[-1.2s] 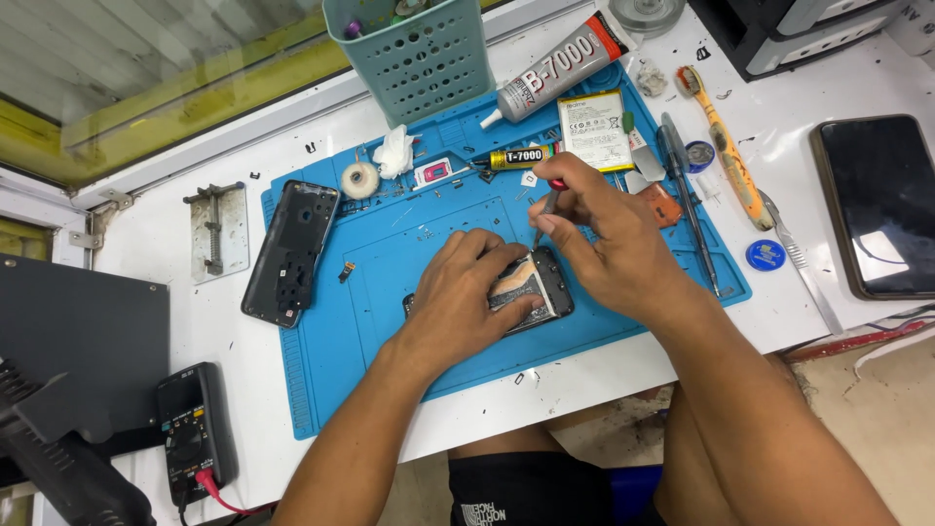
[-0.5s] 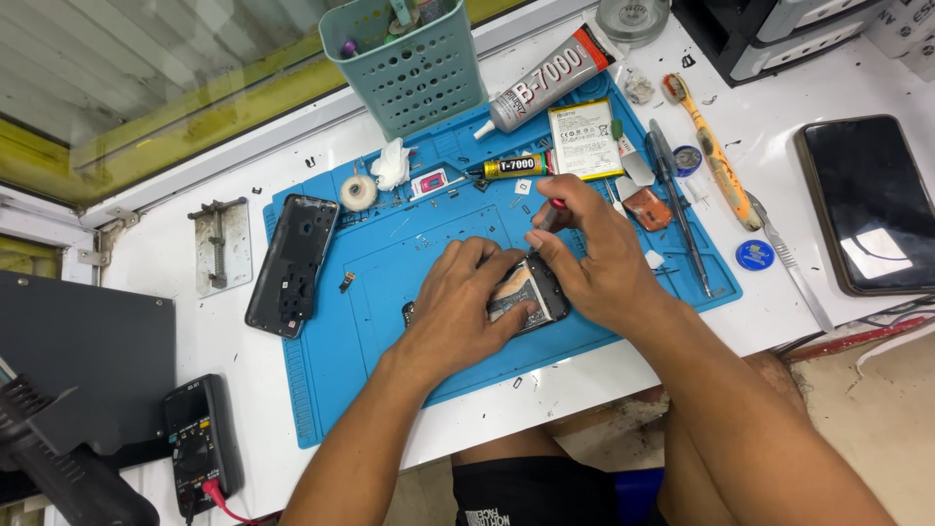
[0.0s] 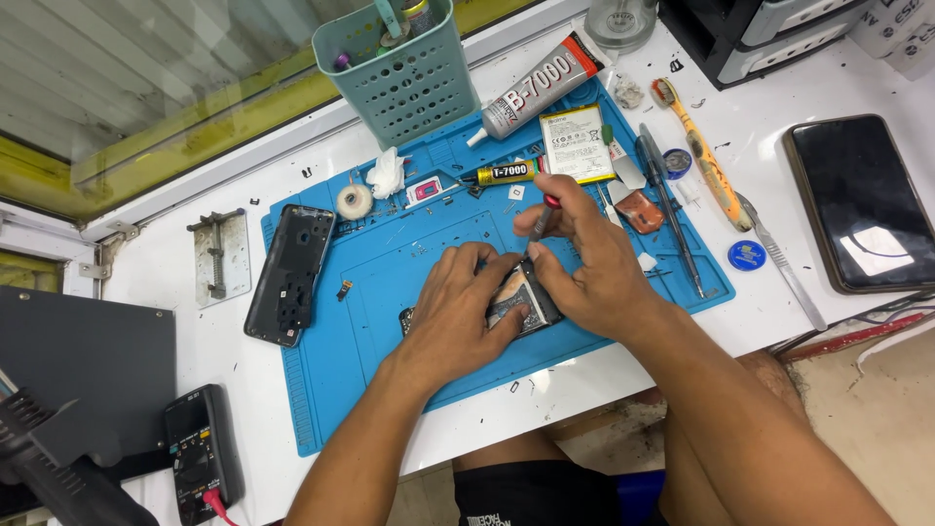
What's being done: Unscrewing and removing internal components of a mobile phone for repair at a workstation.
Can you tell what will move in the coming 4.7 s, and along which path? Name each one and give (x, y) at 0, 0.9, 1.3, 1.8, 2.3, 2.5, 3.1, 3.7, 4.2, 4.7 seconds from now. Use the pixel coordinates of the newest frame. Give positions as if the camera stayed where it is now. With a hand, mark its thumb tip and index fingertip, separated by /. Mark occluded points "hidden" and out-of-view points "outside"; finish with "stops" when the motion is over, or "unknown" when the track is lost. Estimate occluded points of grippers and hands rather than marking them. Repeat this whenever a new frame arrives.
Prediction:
red-capped precision screwdriver: (541, 225) (542, 225) (549, 223) (554, 225) (572, 213) (570, 213) (570, 213) (572, 213) (574, 206) (620, 228)
left hand: (524, 312)/(517, 263) (525, 310)/(519, 263) (520, 292)/(515, 258) (477, 267)/(479, 262) (412, 248)/(418, 243) (413, 247)/(419, 243) (400, 257)/(420, 248) (421, 253)/(433, 243) (538, 347)/(508, 266) (532, 342)/(498, 262)
right hand: (535, 244)/(539, 176) (535, 245)/(543, 175) (545, 239)/(561, 173) (547, 240)/(572, 170) (562, 224)/(600, 155) (562, 225)/(599, 154) (563, 223)/(601, 154) (564, 223)/(602, 155) (568, 215)/(629, 139) (631, 240)/(612, 210)

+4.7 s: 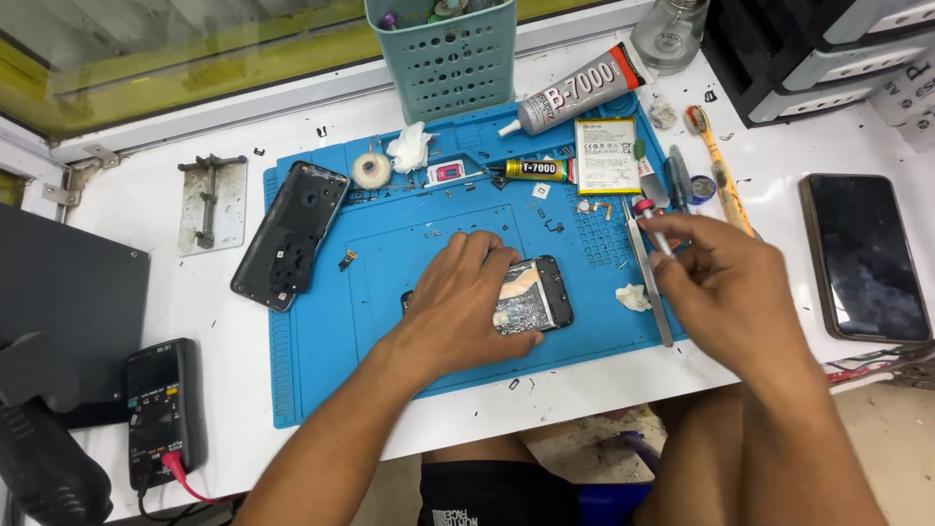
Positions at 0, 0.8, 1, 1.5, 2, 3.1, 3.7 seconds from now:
red-capped precision screwdriver: (659, 241) (619, 246) (623, 239) stops
opened phone with exposed internals: (504, 300) (508, 292) (508, 293) (504, 293) (502, 293) (489, 315) (508, 313)
right hand: (659, 256)/(644, 223) (618, 273)/(613, 244) (583, 271)/(577, 248) (557, 268)/(561, 240) (553, 259)/(558, 239) (537, 267)/(542, 265) (537, 268)/(544, 257)

